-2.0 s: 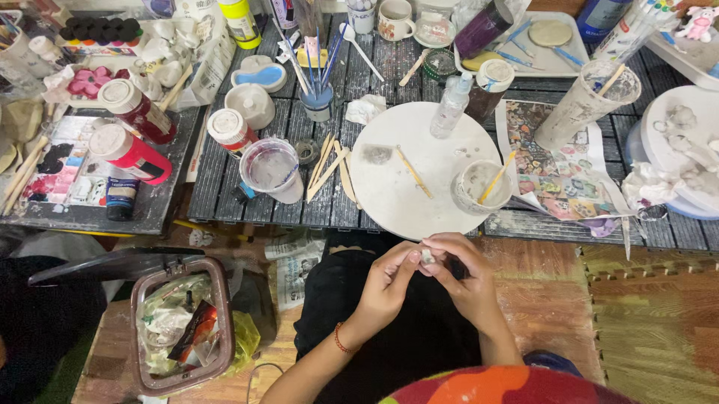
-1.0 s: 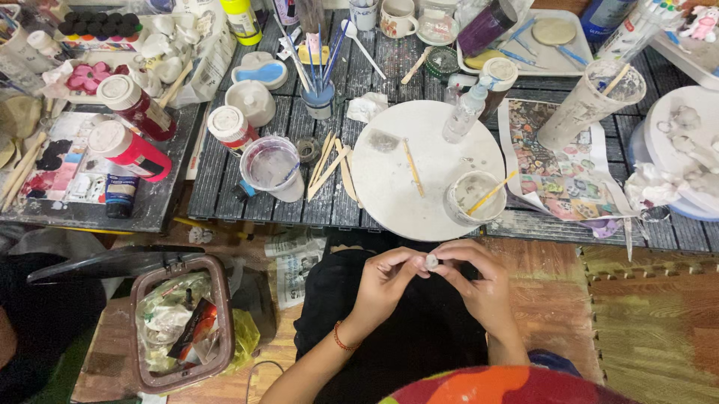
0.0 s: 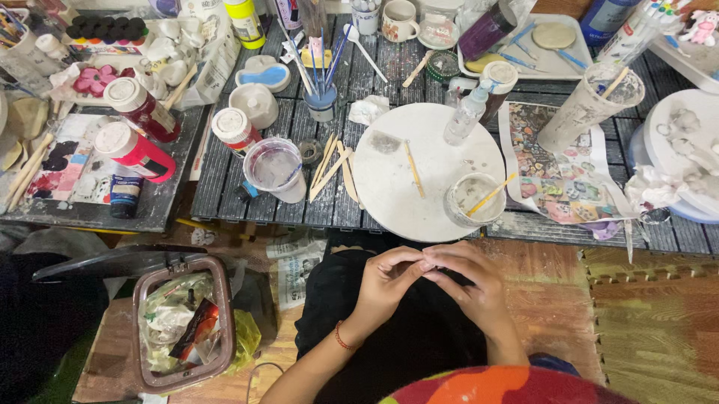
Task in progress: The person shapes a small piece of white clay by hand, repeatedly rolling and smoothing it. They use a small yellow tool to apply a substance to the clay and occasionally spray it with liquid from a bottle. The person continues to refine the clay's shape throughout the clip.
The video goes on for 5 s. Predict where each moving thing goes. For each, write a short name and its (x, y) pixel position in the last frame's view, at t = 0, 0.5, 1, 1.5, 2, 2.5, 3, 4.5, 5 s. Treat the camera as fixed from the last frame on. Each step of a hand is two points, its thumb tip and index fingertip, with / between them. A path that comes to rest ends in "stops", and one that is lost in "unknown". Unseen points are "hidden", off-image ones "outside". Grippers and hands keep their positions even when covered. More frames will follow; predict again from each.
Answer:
right hand: (427, 276)/(430, 255) (438, 266)/(429, 254) (457, 257)/(449, 235) (449, 254)/(442, 237) (418, 280)/(410, 242) (428, 275)/(423, 236) (431, 273)/(425, 238) (430, 265)/(423, 232) (405, 273)/(406, 242)

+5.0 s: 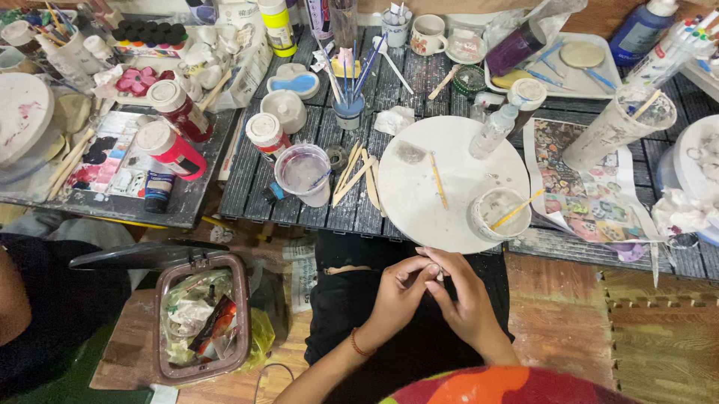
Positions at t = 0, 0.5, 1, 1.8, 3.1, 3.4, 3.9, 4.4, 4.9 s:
left hand: (434, 268)/(442, 267) (428, 274)/(445, 274) (444, 276)/(456, 286) (451, 294)/(451, 270) (441, 280)/(451, 278) (435, 278)/(439, 277) (443, 278)/(448, 273) (443, 276)/(458, 277) (439, 264)/(451, 266)
right hand: (425, 283)/(429, 251) (435, 281)/(438, 256) (441, 277)/(445, 272) (444, 291)/(436, 260) (439, 281)/(439, 260) (440, 287)/(429, 257) (442, 292)/(439, 256) (440, 291)/(443, 266) (437, 277)/(434, 249)

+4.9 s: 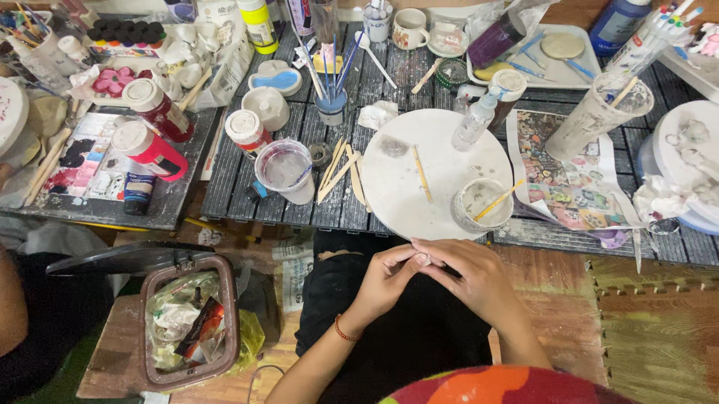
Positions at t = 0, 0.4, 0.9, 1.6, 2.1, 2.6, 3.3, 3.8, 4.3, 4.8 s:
small piece of white clay: (422, 259) (423, 247) (416, 184) (394, 217) (403, 227) (406, 228) (397, 224) (416, 254) (424, 254) (415, 253)
clear spray bottle: (474, 121) (474, 121) (477, 118) (468, 267) (441, 269) (485, 228) (455, 138) stops
left hand: (424, 258)/(436, 259) (423, 251)/(430, 246) (418, 182)/(427, 180) (381, 221)/(399, 210) (394, 236)/(407, 218) (398, 239)/(408, 218) (397, 226)/(405, 221) (409, 252)/(424, 249) (415, 254)/(426, 246) (407, 254)/(419, 246)
right hand: (423, 270)/(418, 243) (441, 254)/(445, 224) (464, 130)/(499, 101) (487, 262)/(449, 205) (418, 266)/(433, 238) (454, 226)/(504, 194) (439, 139)/(480, 90) (416, 267)/(409, 236) (422, 261)/(424, 242) (417, 255)/(420, 247)

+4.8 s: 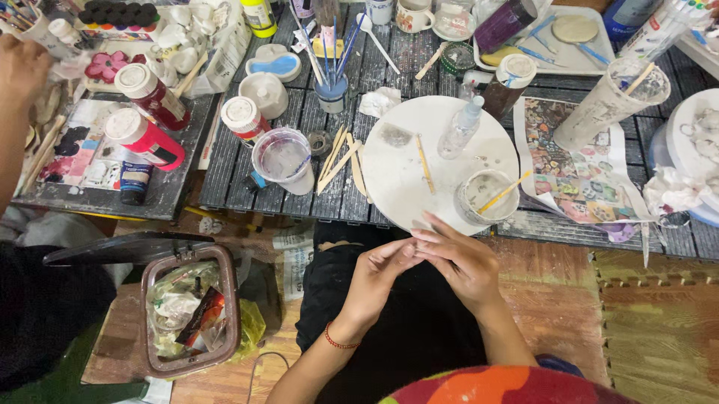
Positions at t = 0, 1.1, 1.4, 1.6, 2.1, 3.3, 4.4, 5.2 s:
small piece of white clay: (418, 249) (411, 264) (415, 259) (411, 261) (405, 264) (410, 265) (402, 262) (402, 271)
left hand: (409, 251)/(422, 241) (400, 260)/(407, 232) (395, 257)/(405, 229) (394, 261)/(400, 229) (397, 266)/(391, 233) (393, 271)/(401, 242) (403, 266)/(409, 263) (400, 274)/(410, 268)
right hand: (419, 252)/(423, 244) (407, 271)/(409, 249) (409, 261)/(410, 246) (408, 261)/(412, 252) (396, 280)/(399, 239) (399, 274)/(406, 258) (395, 277)/(389, 242) (397, 275)/(399, 260)

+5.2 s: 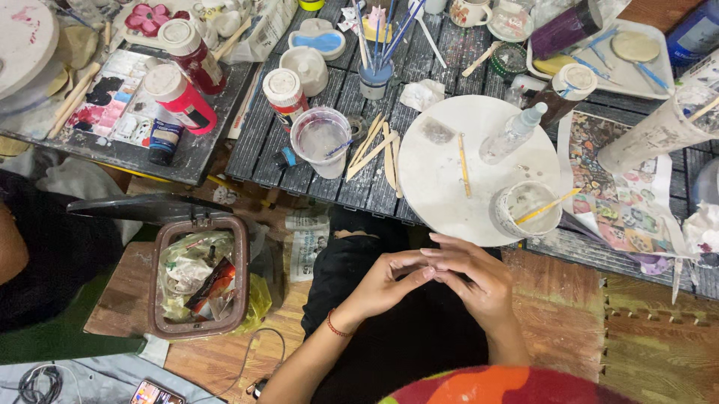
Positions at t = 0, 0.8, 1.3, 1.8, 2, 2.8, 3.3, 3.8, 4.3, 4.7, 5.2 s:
small piece of white clay: (435, 269) (433, 270) hidden hidden hidden hidden hidden hidden (392, 258) hidden hidden
left hand: (431, 272)/(441, 268) (429, 271)/(436, 265) (366, 199)/(421, 182) (341, 205)/(386, 170) (367, 204)/(427, 181) (383, 205)/(440, 185) (366, 203)/(422, 176) (348, 212)/(403, 177) (382, 217)/(423, 194) (342, 225)/(385, 181) (351, 226)/(385, 168)
right hand: (429, 273)/(435, 258) (426, 272)/(429, 254) (398, 288)/(394, 254) (390, 322)/(390, 260) (389, 318)/(391, 248) (384, 330)/(382, 265) (398, 328)/(390, 262) (420, 307)/(398, 245) (417, 292)/(423, 231) (369, 267)/(390, 201) (371, 306)/(403, 231)

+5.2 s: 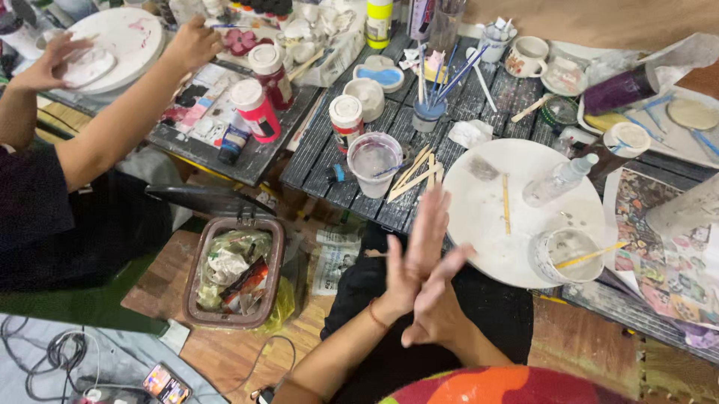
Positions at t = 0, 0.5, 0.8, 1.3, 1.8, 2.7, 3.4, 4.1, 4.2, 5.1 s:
small piece of white clay: hidden hidden hidden hidden (449, 290) (418, 276) (435, 292) (454, 302) (455, 304) (460, 262)
left hand: (394, 241)/(430, 194) (413, 264)/(439, 200) (411, 260)/(433, 200) (422, 241)/(459, 191) (481, 306)/(538, 239) (396, 218)/(444, 203) (408, 228)/(461, 219) (444, 299)/(459, 301) (445, 304)/(464, 301) (450, 262)/(463, 255)
right hand: (400, 322)/(441, 253) (450, 288)/(514, 229) (427, 303)/(484, 239) (461, 282)/(521, 219) (495, 289)/(548, 232) (429, 282)/(433, 255) (433, 305)/(440, 281) (444, 308)/(454, 286) (446, 311)/(453, 286) (473, 290)/(481, 268)

